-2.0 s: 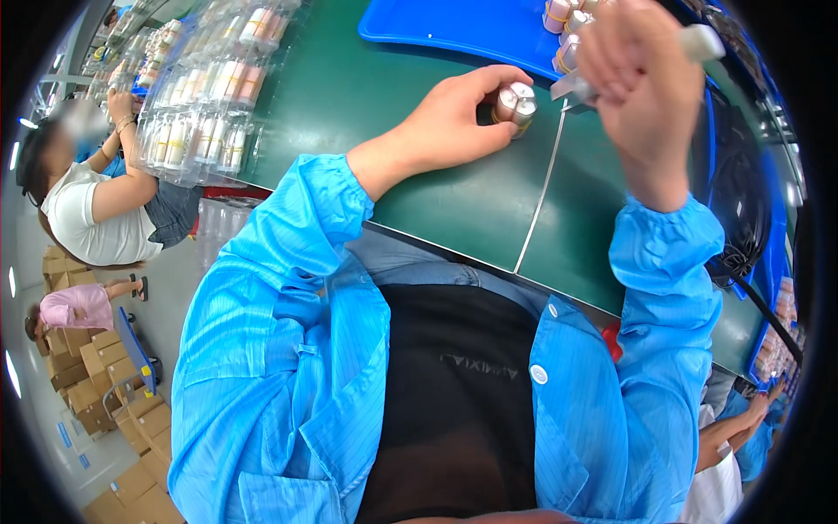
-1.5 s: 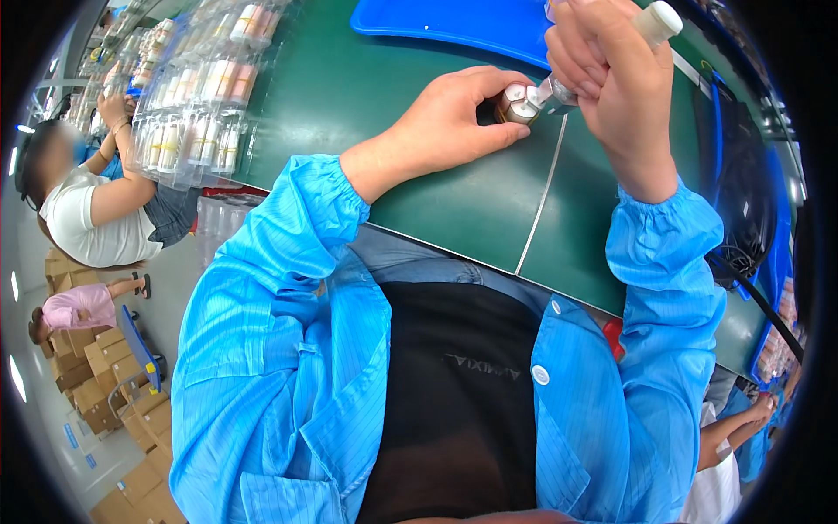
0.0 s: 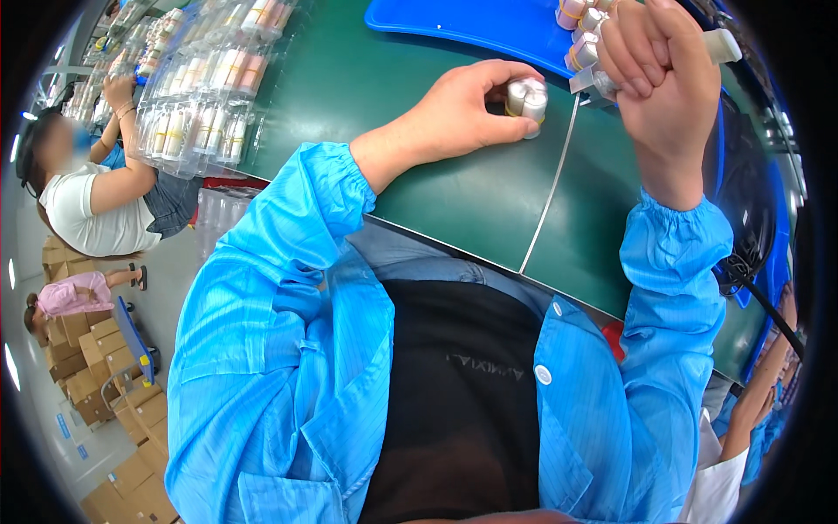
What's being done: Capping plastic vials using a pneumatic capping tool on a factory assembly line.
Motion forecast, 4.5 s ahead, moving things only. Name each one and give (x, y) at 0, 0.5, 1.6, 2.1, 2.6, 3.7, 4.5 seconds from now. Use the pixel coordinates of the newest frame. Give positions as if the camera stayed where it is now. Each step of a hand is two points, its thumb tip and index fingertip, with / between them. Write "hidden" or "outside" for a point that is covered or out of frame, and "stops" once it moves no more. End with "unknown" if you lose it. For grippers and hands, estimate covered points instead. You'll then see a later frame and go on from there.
handheld capping tool with white end: (655, 64) (664, 76) (718, 90) (767, 116) (648, 72) (636, 69) (634, 72)
rubber-banded bundle of vials: (526, 102) (518, 86) hidden hidden hidden hidden hidden
rubber-banded bundle of vials: hidden hidden hidden (579, 48) (531, 99) (537, 104) (536, 110)
left hand: (529, 123)/(538, 82) (499, 49)/(543, 58) (138, 82)/(144, 61) (587, 68)/(590, 37) (540, 129)/(543, 74) (537, 128)/(536, 78) (536, 135)/(547, 82)
right hand: (707, 32)/(683, 67) (719, 32)/(700, 80) unknown

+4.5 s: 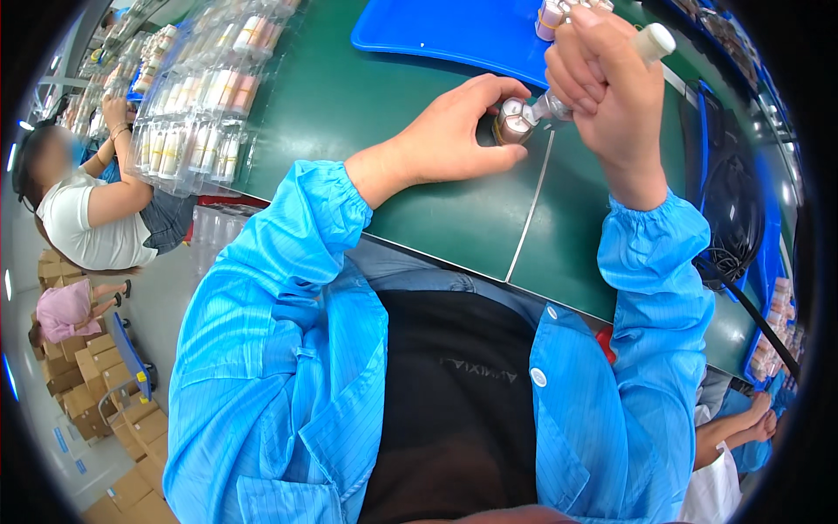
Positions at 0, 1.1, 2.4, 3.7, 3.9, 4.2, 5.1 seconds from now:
handheld capping tool with white end: (602, 76) hidden (748, 96) (625, 74) (605, 77) (580, 76) (589, 75)
rubber-banded bundle of vials: hidden hidden (562, 37) (516, 118) (519, 115) (509, 114) (515, 119)
left hand: (514, 145)/(523, 93) (147, 123)/(145, 123) (565, 51)/(567, 18) (525, 146)/(521, 90) (529, 144)/(520, 98) (518, 135)/(516, 93) (523, 144)/(523, 101)

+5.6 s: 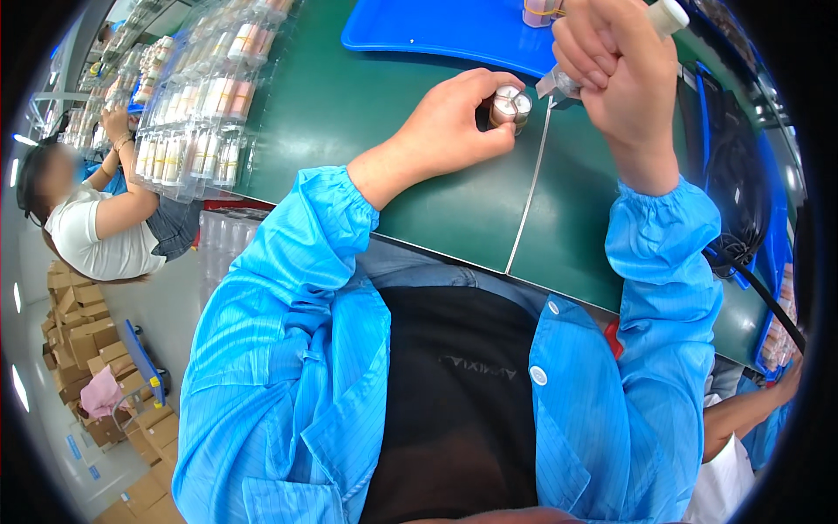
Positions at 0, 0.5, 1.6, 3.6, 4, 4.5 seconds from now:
handheld capping tool with white end: (611, 52) (655, 53) (661, 74) (624, 56) (589, 57) (643, 52)
left hand: (511, 128)/(519, 90) (498, 84)/(516, 75) (142, 110)/(148, 110) (524, 128)/(524, 74) (525, 128)/(526, 87) (481, 109)/(515, 52)

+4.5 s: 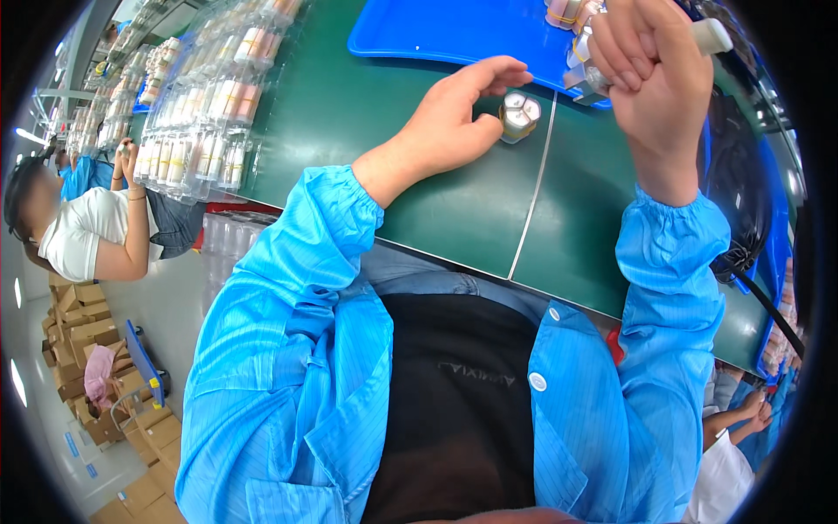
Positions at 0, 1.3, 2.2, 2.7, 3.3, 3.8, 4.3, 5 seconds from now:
handheld capping tool with white end: (647, 59) (660, 57) (695, 82) (739, 82) (635, 64) (590, 73) (616, 64) (650, 64)
rubber-banded bundle of vials: (519, 115) (395, 66) hidden hidden hidden hidden hidden hidden
rubber-banded bundle of vials: hidden hidden hidden outside (519, 113) (520, 117) (515, 117) (514, 120)
left hand: (487, 115)/(521, 59) (375, 40)/(420, 28) (189, 40)/(189, 41) outside (520, 132)/(539, 94) (526, 132)/(533, 96) (515, 133)/(526, 80) (507, 133)/(531, 80)
right hand: (709, 31)/(683, 64) outside/(665, 50) (683, 5)/(690, 67) unknown

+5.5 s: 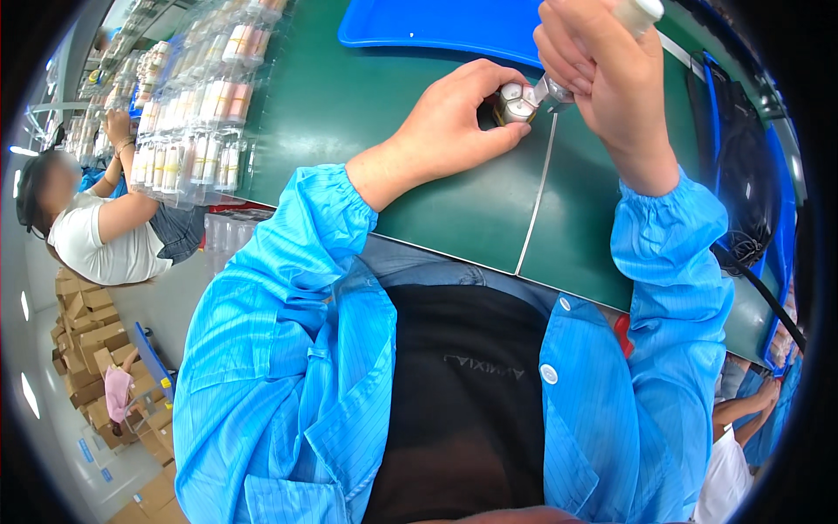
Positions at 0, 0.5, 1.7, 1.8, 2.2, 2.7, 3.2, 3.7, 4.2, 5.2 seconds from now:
handheld capping tool with white end: (596, 54) (677, 55) (685, 59) (692, 74) hidden hidden (617, 54) (589, 57) (631, 50) (607, 46)
rubber-banded bundle of vials: outside outside outside outside outside outside (515, 92) (513, 94) (523, 93) (515, 95)
left hand: (524, 130)/(523, 87) (512, 104)/(518, 50) (126, 127)/(137, 117) (174, 81)/(181, 79) outside outside (534, 120)/(532, 70) (531, 115)/(529, 71) (534, 122)/(524, 65) (526, 124)/(523, 79)

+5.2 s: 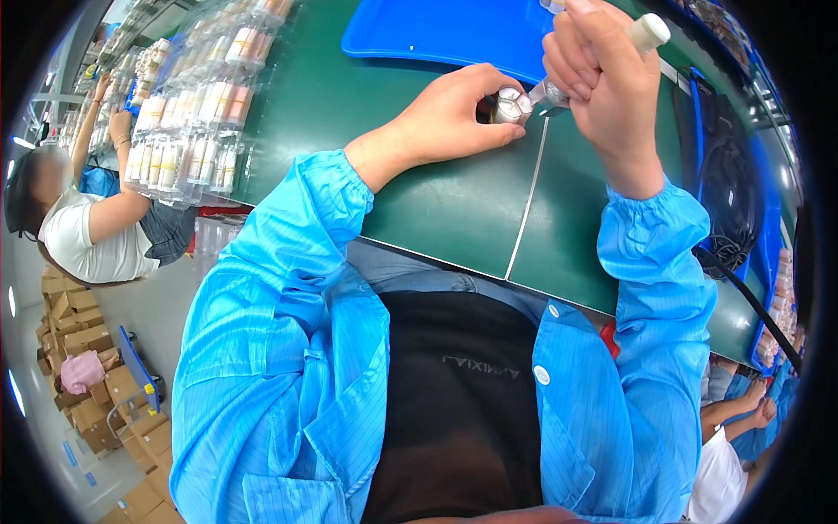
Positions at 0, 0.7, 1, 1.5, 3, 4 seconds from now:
handheld capping tool with white end: (600, 65) (662, 70) (666, 88) (666, 77) (627, 67) (599, 66)
rubber-banded bundle of vials: (511, 109) (473, 74) (274, 17) hidden hidden hidden
left hand: (519, 136)/(517, 93) (461, 47)/(492, 50) (280, 5)/outside (166, 73)/(159, 73) (516, 122)/(528, 71) (518, 127)/(517, 87)
right hand: (589, 2)/(602, 58) (670, 0)/(668, 52) (663, 19)/(670, 77) (654, 8)/(664, 69) (694, 49)/(660, 77) (628, 20)/(617, 63)

